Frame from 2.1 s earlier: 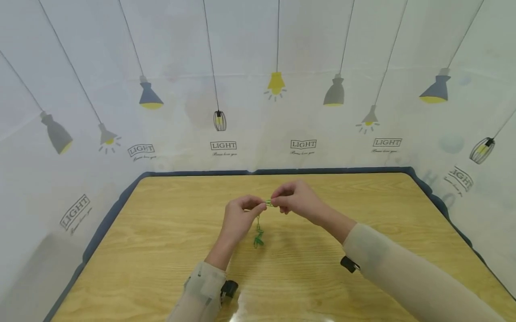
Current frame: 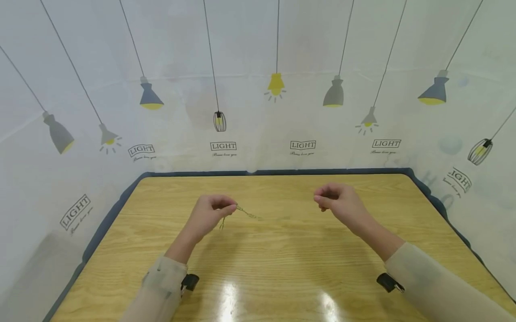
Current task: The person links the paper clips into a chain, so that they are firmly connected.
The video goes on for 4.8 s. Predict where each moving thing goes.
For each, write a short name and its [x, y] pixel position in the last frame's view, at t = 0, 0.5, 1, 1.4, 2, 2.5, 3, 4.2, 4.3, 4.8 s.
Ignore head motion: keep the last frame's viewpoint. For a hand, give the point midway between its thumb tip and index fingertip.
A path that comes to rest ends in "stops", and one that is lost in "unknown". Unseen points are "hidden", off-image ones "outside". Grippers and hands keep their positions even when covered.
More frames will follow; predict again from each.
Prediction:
green paper clip chain: [244, 212] [260, 222] [271, 236] [278, 232] [276, 223] [278, 220] [278, 215] [279, 225] [279, 224] [279, 232]
left hand: [240, 204] [250, 209] [270, 213] [271, 213] [257, 207] [250, 211] [239, 213] [241, 212] [242, 212] [246, 211]
right hand: [311, 196] [291, 219] [268, 224] [272, 231] [292, 236] [308, 225] [318, 208] [318, 214] stops

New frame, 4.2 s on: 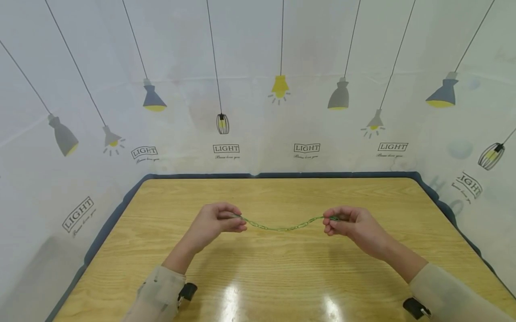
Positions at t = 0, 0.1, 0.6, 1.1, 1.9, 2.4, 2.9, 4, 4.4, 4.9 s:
green paper clip chain: [282, 230] [282, 228] [282, 237] [284, 240] [288, 238] [287, 248] [286, 249] [289, 253] stops
left hand: [244, 216] [244, 216] [248, 215] [256, 207] [275, 214] [279, 212] stops
right hand: [323, 218] [322, 218] [320, 219] [317, 216] [302, 214] [298, 217] [295, 214] stops

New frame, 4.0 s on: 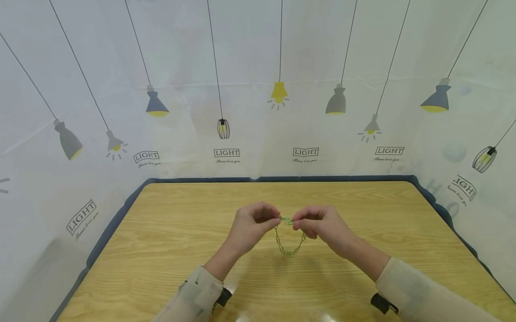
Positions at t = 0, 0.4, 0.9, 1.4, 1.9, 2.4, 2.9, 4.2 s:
green paper clip chain: [289, 254] [289, 254] [289, 255] [288, 254] [285, 251] [288, 244] [286, 241] [289, 250]
left hand: [280, 215] [280, 216] [281, 216] [282, 219] [280, 215] [279, 215] [275, 212] [278, 231]
right hand: [293, 219] [294, 217] [292, 216] [291, 216] [294, 212] [299, 214] [304, 219] [297, 231]

